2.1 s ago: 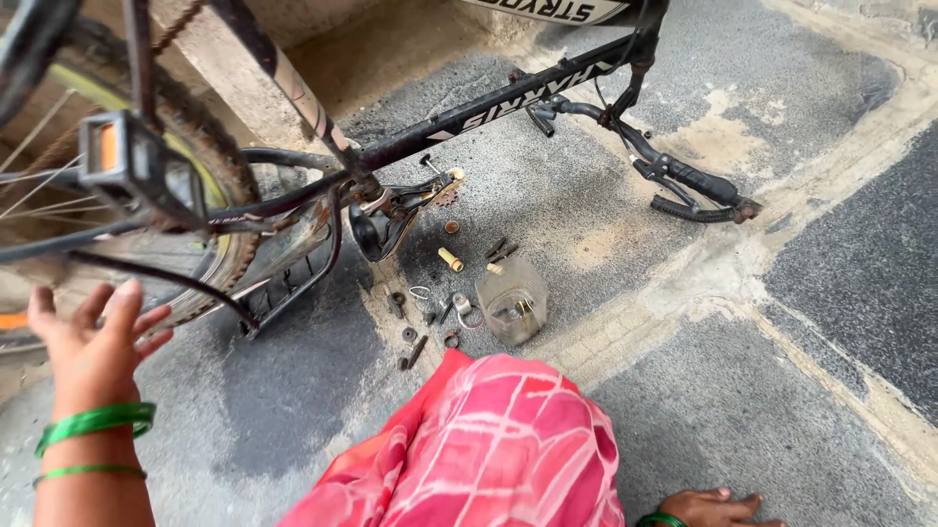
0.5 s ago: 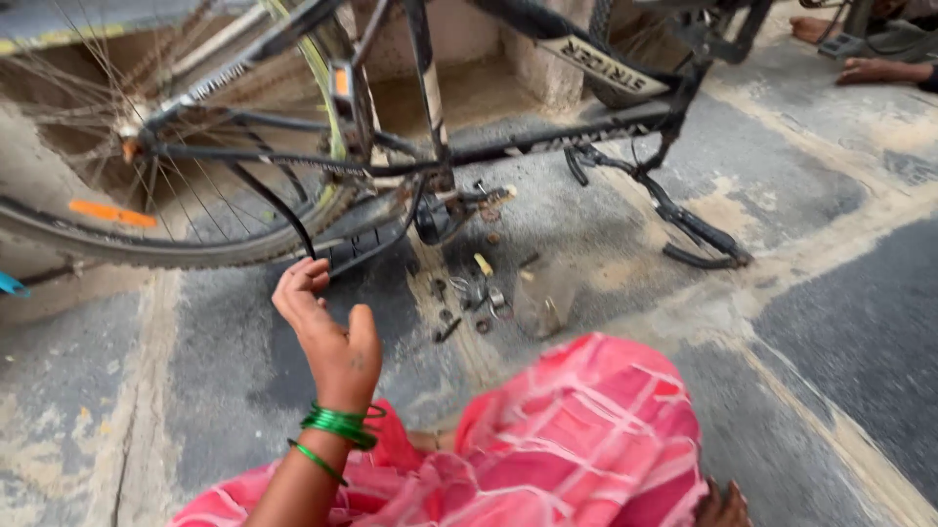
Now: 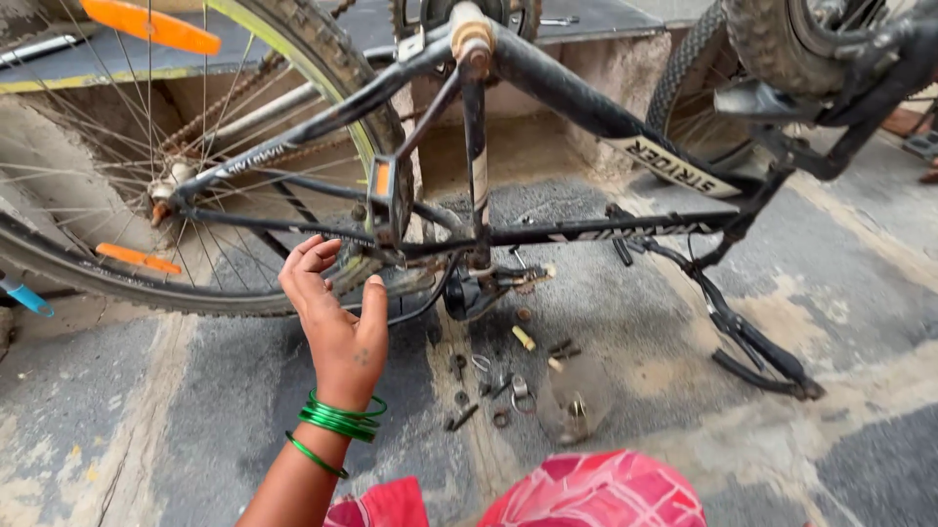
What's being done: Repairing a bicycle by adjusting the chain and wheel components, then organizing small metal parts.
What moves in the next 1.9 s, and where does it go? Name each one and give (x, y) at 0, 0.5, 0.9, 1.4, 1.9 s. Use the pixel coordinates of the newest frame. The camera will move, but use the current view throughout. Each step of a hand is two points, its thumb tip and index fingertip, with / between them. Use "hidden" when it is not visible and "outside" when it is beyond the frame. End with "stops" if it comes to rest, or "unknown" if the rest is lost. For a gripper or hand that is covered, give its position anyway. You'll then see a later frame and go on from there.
grey bicycle pedal with orange reflector: (385, 201) (385, 201) (385, 201) (409, 167) (413, 171)
left hand: (372, 283)/(336, 247) (368, 247)/(341, 209) (235, 259)/(227, 244) (197, 195)/(214, 223) (205, 191)/(208, 220)

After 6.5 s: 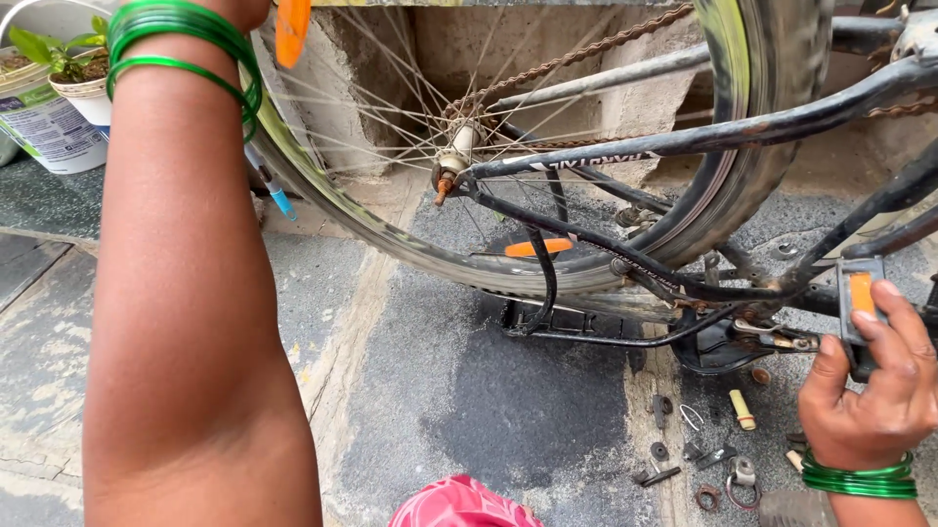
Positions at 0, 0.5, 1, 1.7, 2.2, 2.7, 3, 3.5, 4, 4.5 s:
grey bicycle pedal with orange reflector: (862, 310) (861, 315) (861, 321) (849, 313) (852, 315) (845, 308) (837, 306) (834, 307) (841, 284) (841, 284)
right hand: (831, 338)/(862, 335) (832, 338)/(863, 335) (829, 333)/(859, 330) (825, 326)/(852, 316) (832, 330)/(855, 329) (831, 333)/(849, 327) (822, 325)/(843, 323) (814, 321)/(836, 319) (766, 152)/(825, 77) (768, 27)/outside

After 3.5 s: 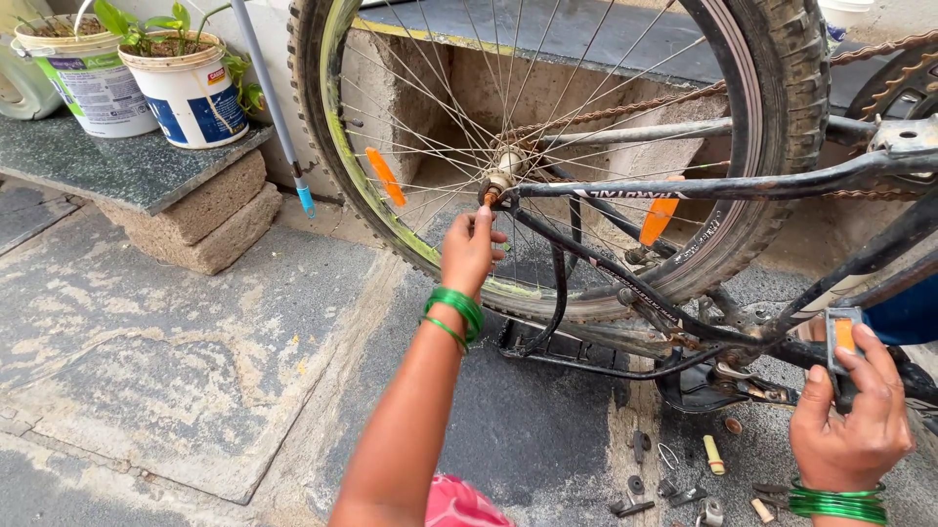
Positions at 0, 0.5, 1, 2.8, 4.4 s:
grey bicycle pedal with orange reflector: (844, 351) (847, 306) stops
left hand: (486, 211)/(495, 221) (511, 329)/(514, 324) (511, 333)/(514, 331) (510, 327)/(505, 325) (510, 330)/(504, 325)
right hand: (820, 370)/(841, 370) (797, 206)/(855, 149) (805, 103)/(869, 53) unknown

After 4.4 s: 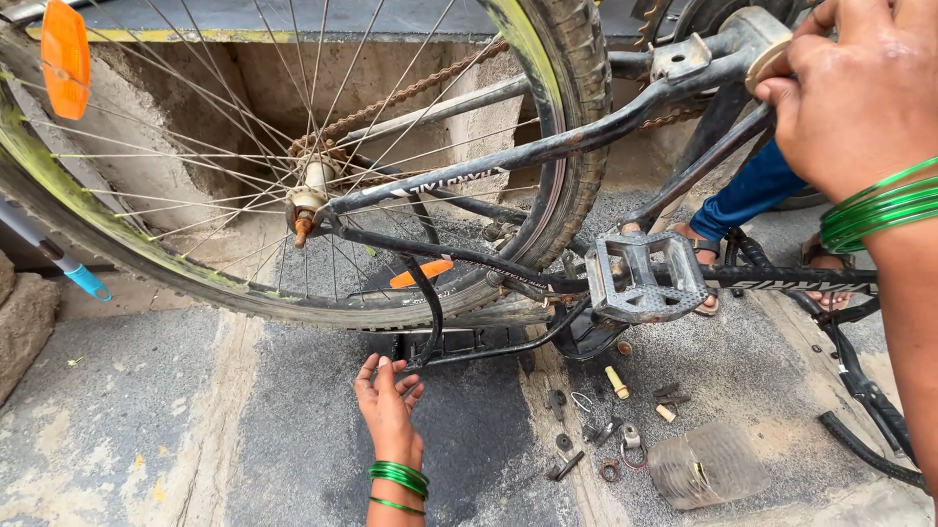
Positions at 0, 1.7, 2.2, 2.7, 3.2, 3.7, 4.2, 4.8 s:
right hand: (786, 106)/(790, 84) (791, 119)/(794, 113) (769, 104)/(761, 91) (767, 108)/(780, 102) (783, 117)/(794, 108) (780, 111)/(796, 111) (789, 119)/(800, 117) (808, 123)/(797, 130)

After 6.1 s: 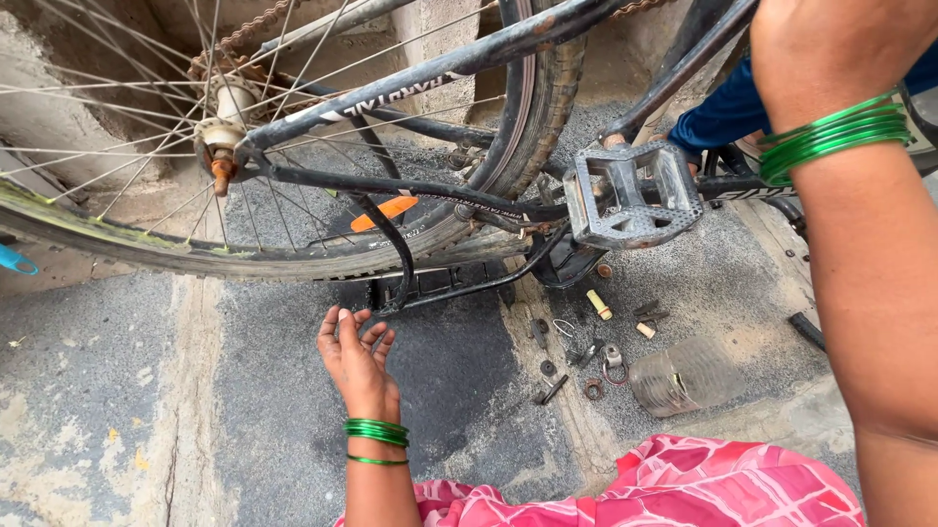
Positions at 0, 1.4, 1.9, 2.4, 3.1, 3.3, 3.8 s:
small dark metal chain tensioner: (539, 332) (539, 332) (539, 332) (539, 332) (535, 340) (534, 342) (555, 342)
left hand: (343, 314)/(339, 310) (337, 311)/(334, 306) (344, 306)/(338, 301) (340, 215)/(296, 196) (409, 210)/(377, 175) (411, 212)/(382, 174) (477, 303)/(463, 272)

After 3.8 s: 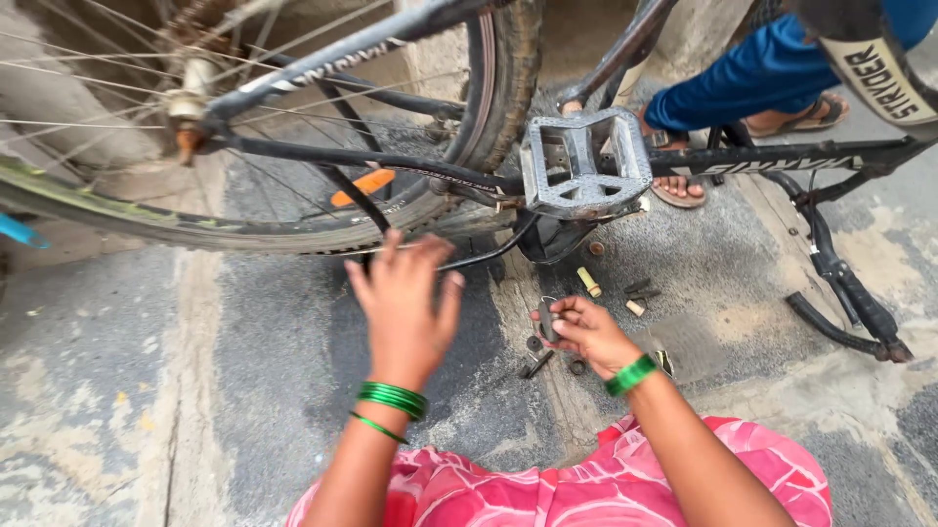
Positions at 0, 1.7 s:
small dark metal chain tensioner: (548, 319) outside
left hand: (454, 274)/(439, 243) (643, 467)/(649, 447)
right hand: (555, 324)/(551, 311) outside

